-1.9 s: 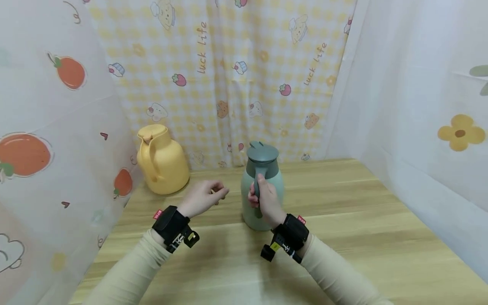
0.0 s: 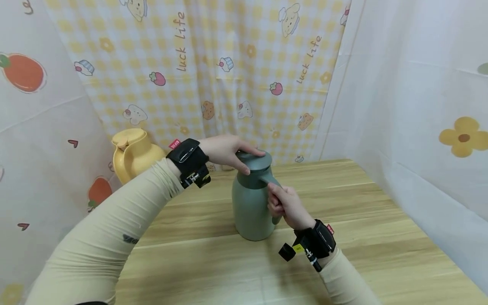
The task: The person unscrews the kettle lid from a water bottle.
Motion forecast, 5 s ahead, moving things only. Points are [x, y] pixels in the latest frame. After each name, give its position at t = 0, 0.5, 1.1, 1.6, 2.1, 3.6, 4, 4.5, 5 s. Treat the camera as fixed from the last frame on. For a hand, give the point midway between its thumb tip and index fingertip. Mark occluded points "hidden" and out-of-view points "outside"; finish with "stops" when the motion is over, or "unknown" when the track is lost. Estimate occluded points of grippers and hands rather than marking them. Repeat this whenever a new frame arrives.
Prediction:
left hand: [255, 164] [258, 165] [263, 167] [265, 165] [268, 165] [260, 168] [264, 170] stops

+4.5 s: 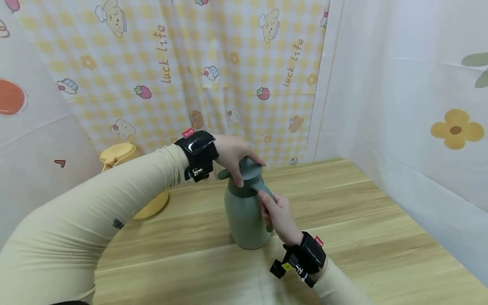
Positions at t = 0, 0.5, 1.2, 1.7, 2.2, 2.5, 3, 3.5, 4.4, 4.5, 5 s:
left hand: [252, 176] [253, 175] [257, 170] [250, 174] [250, 172] [258, 170] [248, 180] [251, 180] [259, 176] [259, 176] [262, 174]

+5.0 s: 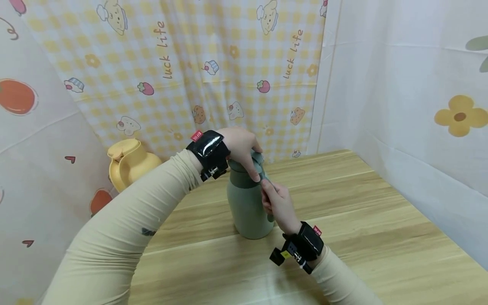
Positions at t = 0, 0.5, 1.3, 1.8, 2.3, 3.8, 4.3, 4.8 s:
green thermos kettle: [249, 203] [249, 203] [249, 203] [249, 202] [247, 203] [237, 213] stops
gray-green kettle lid with white stopper: [254, 160] [252, 161] [253, 161] [253, 162] [246, 161] [234, 166] [233, 165] [230, 167]
left hand: [260, 166] [253, 165] [257, 161] [257, 160] [240, 149] [237, 198] [234, 204] [235, 205]
right hand: [261, 191] [262, 190] [262, 190] [262, 189] [254, 194] [258, 176] [232, 157] [226, 168]

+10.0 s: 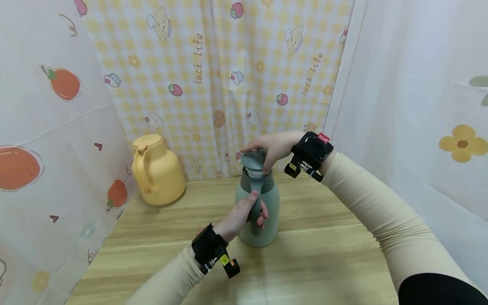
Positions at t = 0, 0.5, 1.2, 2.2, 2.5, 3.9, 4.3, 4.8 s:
green thermos kettle: [257, 210] [257, 208] [258, 204] [248, 202] [236, 203] [233, 206] stops
gray-green kettle lid with white stopper: [255, 162] [283, 146] [294, 208] [285, 213] [278, 220] stops
left hand: [258, 205] [257, 203] [260, 206] [239, 203] [227, 203] [229, 206] stops
right hand: [248, 161] [281, 135] [289, 211] [284, 232] [286, 242] stops

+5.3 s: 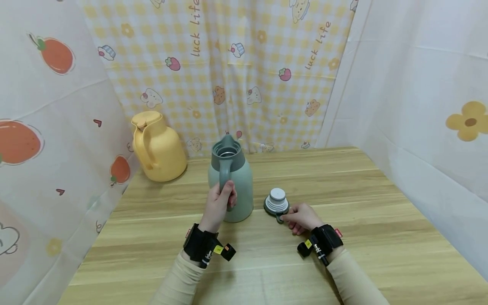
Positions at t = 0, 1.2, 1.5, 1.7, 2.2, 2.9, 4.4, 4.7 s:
green thermos kettle: [230, 185] [230, 185] [230, 185] [230, 185] [230, 187] [229, 179] [222, 154] [227, 150]
left hand: [229, 189] [212, 208] [192, 218] [186, 217] [217, 188] [226, 184] [211, 153] [216, 148]
right hand: [283, 221] [283, 217] [286, 216] [285, 214] [246, 206] [236, 196] [226, 171] [230, 165]

